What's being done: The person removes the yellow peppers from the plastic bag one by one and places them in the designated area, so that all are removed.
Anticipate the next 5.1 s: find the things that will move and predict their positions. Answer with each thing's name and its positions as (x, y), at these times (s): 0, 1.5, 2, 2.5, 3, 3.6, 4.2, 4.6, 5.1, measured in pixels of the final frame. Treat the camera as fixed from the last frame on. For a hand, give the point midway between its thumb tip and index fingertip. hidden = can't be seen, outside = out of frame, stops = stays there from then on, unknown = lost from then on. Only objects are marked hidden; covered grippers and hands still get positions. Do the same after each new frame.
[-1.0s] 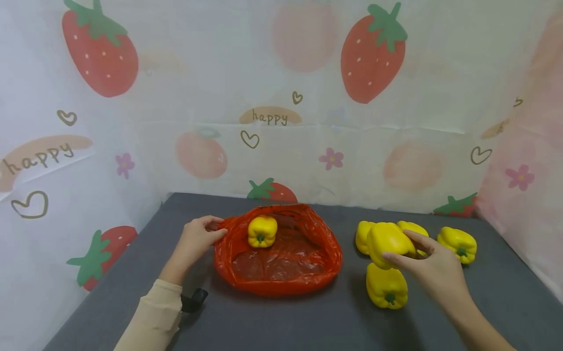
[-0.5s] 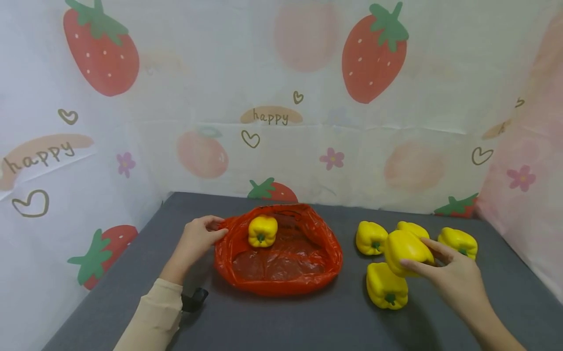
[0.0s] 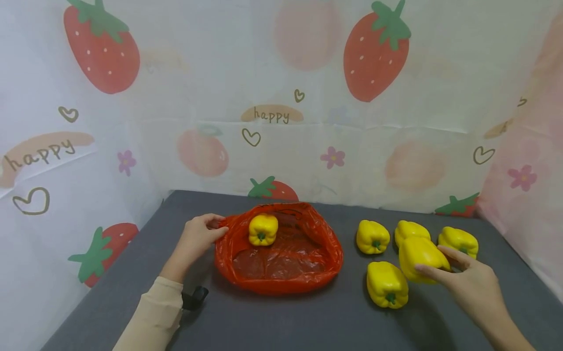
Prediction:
yellow bell pepper: (422, 260) (434, 280) stops
right hand: (417, 249) (427, 263) (424, 265) (424, 266) (423, 267) (423, 266) (388, 240) (340, 232) (298, 229)

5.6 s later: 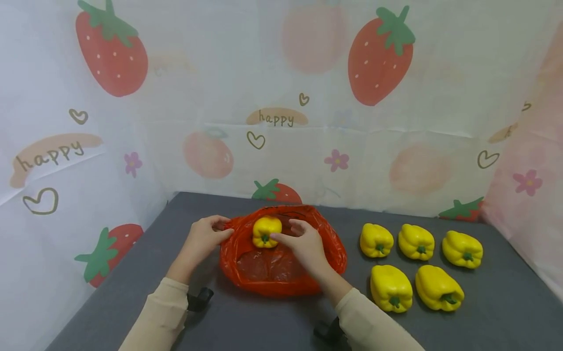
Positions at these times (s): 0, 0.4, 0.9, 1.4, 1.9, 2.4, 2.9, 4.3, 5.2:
yellow bell pepper: (267, 232) (267, 232) (267, 232) (268, 232) (269, 233) (273, 234) (282, 234) (318, 231) (345, 231)
right hand: (277, 221) (267, 217) (268, 216) (269, 218) (271, 220) (273, 222) (281, 223) (317, 219) (344, 218)

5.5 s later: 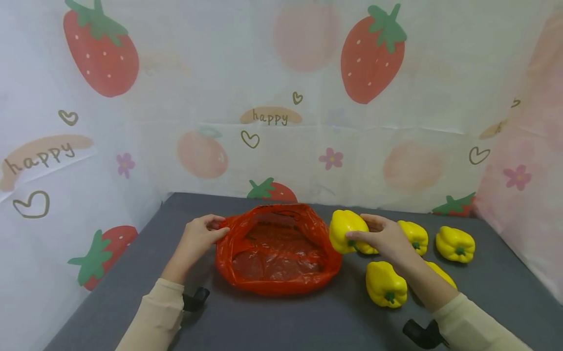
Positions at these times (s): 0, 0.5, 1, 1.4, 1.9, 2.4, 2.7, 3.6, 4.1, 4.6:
yellow bell pepper: (347, 231) (357, 232) (373, 234) (385, 233) (394, 235) (411, 236) (421, 238) (458, 252) hidden hidden
right hand: (346, 218) (355, 218) (370, 219) (381, 220) (392, 220) (406, 223) (415, 224) (449, 239) unknown

